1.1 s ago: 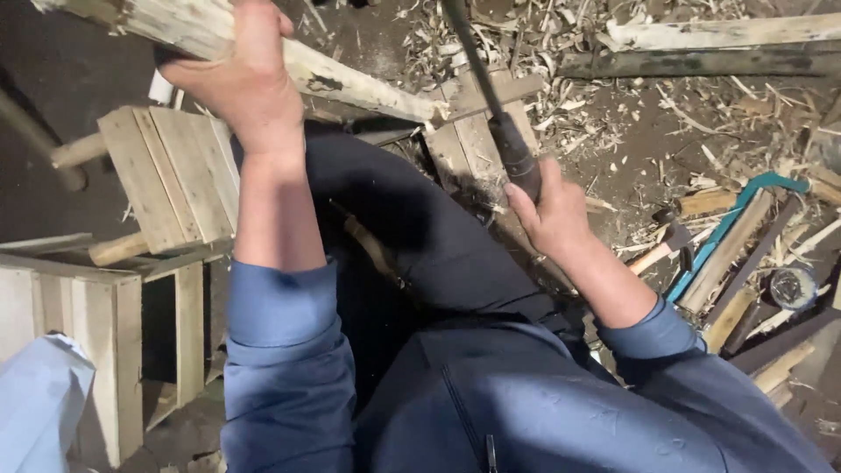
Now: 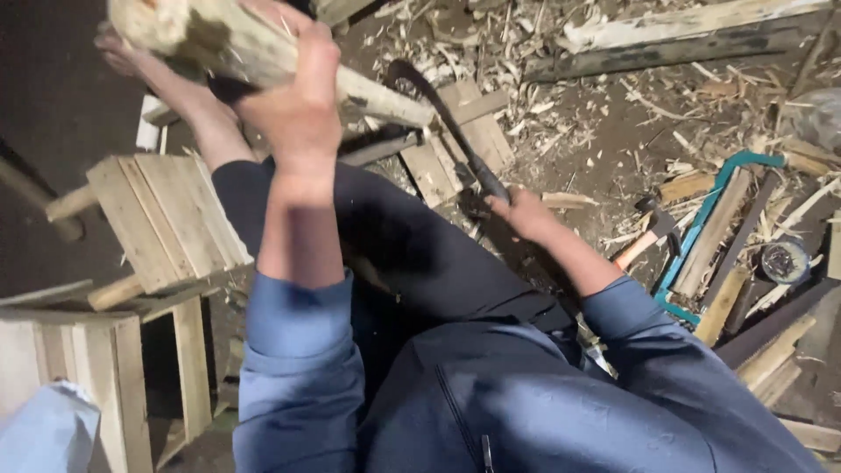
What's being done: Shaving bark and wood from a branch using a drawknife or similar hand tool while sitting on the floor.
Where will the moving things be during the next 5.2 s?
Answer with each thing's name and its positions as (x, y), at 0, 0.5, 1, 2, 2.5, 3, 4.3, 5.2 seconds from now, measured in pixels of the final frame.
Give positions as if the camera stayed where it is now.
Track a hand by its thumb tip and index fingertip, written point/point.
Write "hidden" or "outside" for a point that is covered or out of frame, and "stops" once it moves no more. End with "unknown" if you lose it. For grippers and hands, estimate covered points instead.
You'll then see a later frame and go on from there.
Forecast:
pale debarked wooden branch: (269, 55) (263, 91) (281, 90) (262, 65) (260, 60) (259, 68) (244, 51) (259, 87)
long-handled curved billhook knife: (484, 175) (500, 161) (490, 164) (488, 181) (511, 144) (489, 178) (492, 161) (489, 181)
left hand: (320, 46)/(297, 25) (321, 78)/(272, 48) (336, 73)/(304, 66) (315, 69)/(277, 35) (312, 49)/(316, 42) (307, 53)/(295, 21) (188, 75)/(206, 31) (263, 70)/(268, 38)
right hand: (494, 201)/(509, 208) (500, 193)/(524, 180) (495, 191)/(511, 197) (495, 204)/(519, 201) (515, 189)/(533, 179) (502, 200)/(517, 212) stops

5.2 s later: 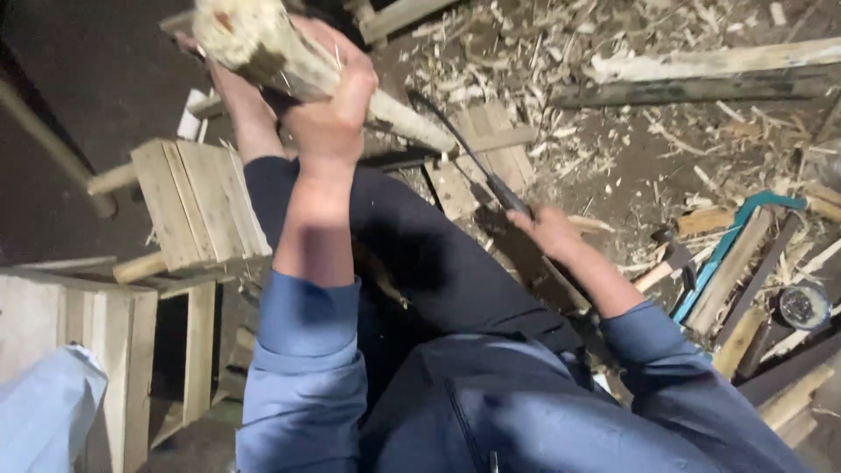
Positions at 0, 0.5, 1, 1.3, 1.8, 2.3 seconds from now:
pale debarked wooden branch: (313, 76) (305, 72) (341, 73) (334, 61) (289, 66) (304, 55)
long-handled curved billhook knife: (505, 194) (500, 201) (529, 169) (526, 140) (508, 186) (498, 183)
left hand: (318, 62)/(326, 34) (341, 58)/(291, 34) (347, 53)/(353, 47) (327, 33)/(222, 3) (325, 31)/(263, 1) (344, 38)/(325, 17)
right hand: (513, 214)/(533, 224) (505, 215)/(526, 214) (533, 189)/(555, 185) (524, 180)/(536, 161) (514, 202)/(532, 204) (505, 202)/(515, 213)

